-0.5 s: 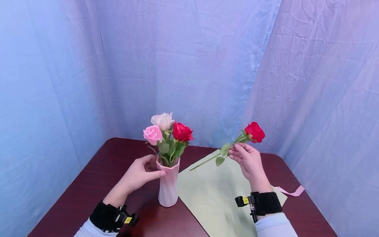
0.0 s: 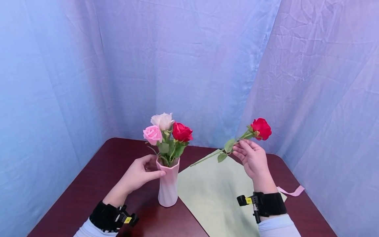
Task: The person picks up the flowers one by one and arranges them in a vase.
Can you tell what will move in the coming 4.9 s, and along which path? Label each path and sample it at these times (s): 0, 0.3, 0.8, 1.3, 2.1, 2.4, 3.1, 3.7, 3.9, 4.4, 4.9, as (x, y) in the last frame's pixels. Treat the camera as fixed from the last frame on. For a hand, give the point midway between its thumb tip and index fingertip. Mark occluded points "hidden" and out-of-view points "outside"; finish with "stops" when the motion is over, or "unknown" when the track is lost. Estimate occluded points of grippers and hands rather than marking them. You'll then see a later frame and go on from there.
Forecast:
red rose with leafy stem: (247, 135) (249, 134) (252, 134) (250, 133) (239, 129) (234, 126) (230, 122) (224, 123) (221, 123) (217, 122) (214, 121)
right hand: (241, 142) (243, 140) (246, 140) (243, 138) (233, 135) (228, 135) (224, 131) (217, 133) (215, 133) (211, 134) (208, 133)

